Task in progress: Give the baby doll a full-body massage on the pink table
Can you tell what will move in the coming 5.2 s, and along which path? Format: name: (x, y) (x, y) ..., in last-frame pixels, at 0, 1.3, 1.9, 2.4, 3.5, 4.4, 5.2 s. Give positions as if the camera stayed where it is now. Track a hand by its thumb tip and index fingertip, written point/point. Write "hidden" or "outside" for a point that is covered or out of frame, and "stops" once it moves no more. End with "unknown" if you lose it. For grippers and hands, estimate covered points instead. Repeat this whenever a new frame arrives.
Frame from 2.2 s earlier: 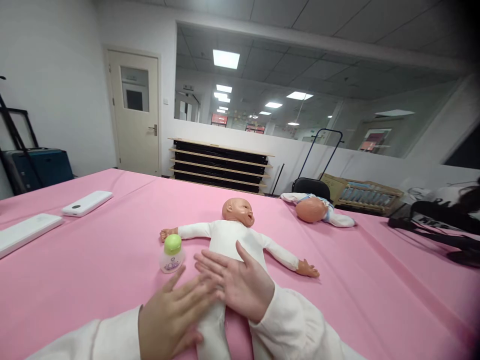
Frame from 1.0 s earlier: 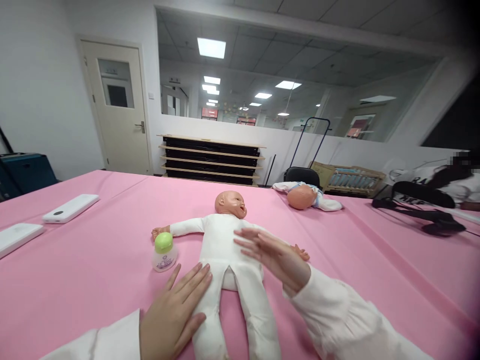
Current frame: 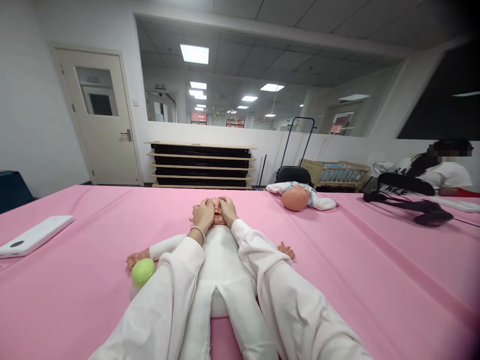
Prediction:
left hand: (210, 200)/(208, 199) (208, 205)/(212, 198) (208, 206)/(212, 198) (215, 205)/(213, 197) (215, 205)/(213, 198) (211, 204)/(213, 198) (224, 224)/(215, 203)
right hand: (220, 200)/(216, 199) (222, 204)/(217, 198) (222, 205)/(218, 198) (220, 205)/(218, 198) (219, 206)/(219, 199) (223, 203)/(220, 197) (221, 222)/(227, 206)

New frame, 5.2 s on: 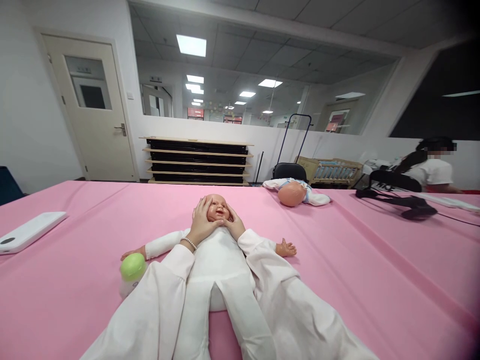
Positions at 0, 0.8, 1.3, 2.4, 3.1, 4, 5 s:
left hand: (222, 219)/(213, 198) (221, 218)/(207, 196) (222, 220)/(212, 198) (220, 218)/(212, 199) (221, 219)/(213, 199) (219, 216)/(213, 199) (214, 210)/(212, 198)

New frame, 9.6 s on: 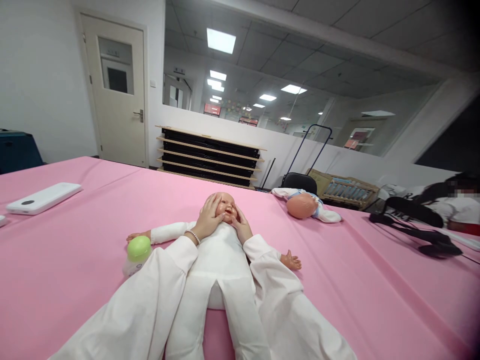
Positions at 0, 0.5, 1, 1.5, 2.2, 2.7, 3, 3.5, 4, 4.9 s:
left hand: (225, 213)/(221, 196) (226, 215)/(221, 195) (223, 209)/(220, 196) (224, 210)/(221, 196) (226, 214)/(222, 197) (224, 210)/(222, 196) (229, 218)/(221, 196) (229, 219)/(221, 197) (217, 208)/(218, 197) (158, 248)/(130, 225)
right hand: (231, 214)/(232, 203) (230, 216)/(232, 202) (234, 213)/(231, 203) (236, 211)/(232, 203) (231, 215)/(232, 203) (234, 213)/(233, 203) (229, 217)/(233, 203) (228, 219)/(234, 203) (232, 214)/(233, 205) (191, 244)/(175, 248)

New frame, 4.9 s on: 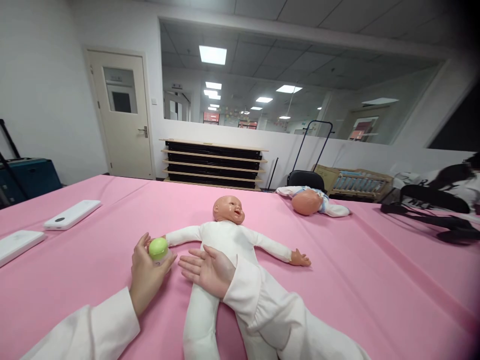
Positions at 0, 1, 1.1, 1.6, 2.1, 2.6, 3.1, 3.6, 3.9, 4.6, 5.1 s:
small clear bottle with green cap: (158, 255) (164, 252) (166, 252) (172, 251) (182, 261) (181, 259) (161, 250) stops
left hand: (173, 250)/(148, 232) (173, 254)/(161, 242) (173, 254)/(164, 240) (171, 257)/(172, 240) (169, 265)/(186, 255) (175, 261)/(181, 247) (169, 258)/(157, 234) (197, 293)/(212, 270) (206, 313)/(227, 302) (232, 273)/(247, 274) (224, 274)/(239, 278)

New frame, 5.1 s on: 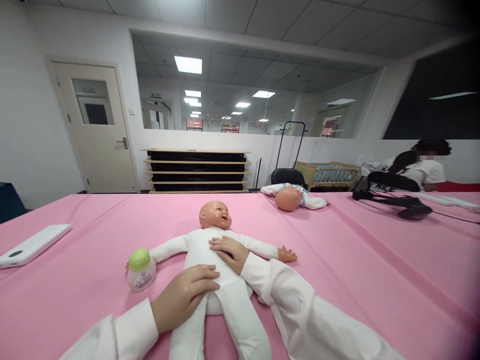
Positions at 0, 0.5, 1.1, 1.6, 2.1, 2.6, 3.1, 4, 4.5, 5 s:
left hand: (209, 285)/(225, 286) (201, 267)/(213, 260) (197, 270)/(208, 262) (203, 294)/(217, 292) (215, 269)/(227, 271) (206, 272)/(214, 277) (221, 294)/(239, 286) (221, 299)/(239, 288) (209, 280)/(219, 280) (209, 273)/(221, 271)
right hand: (215, 249)/(206, 248) (222, 243)/(212, 239) (231, 247)/(220, 241) (229, 262)/(216, 262) (211, 241)/(200, 243) (221, 245)/(213, 253) (208, 254)/(196, 254) (213, 256)/(196, 256) (221, 247)/(210, 249) (221, 244)/(208, 243)

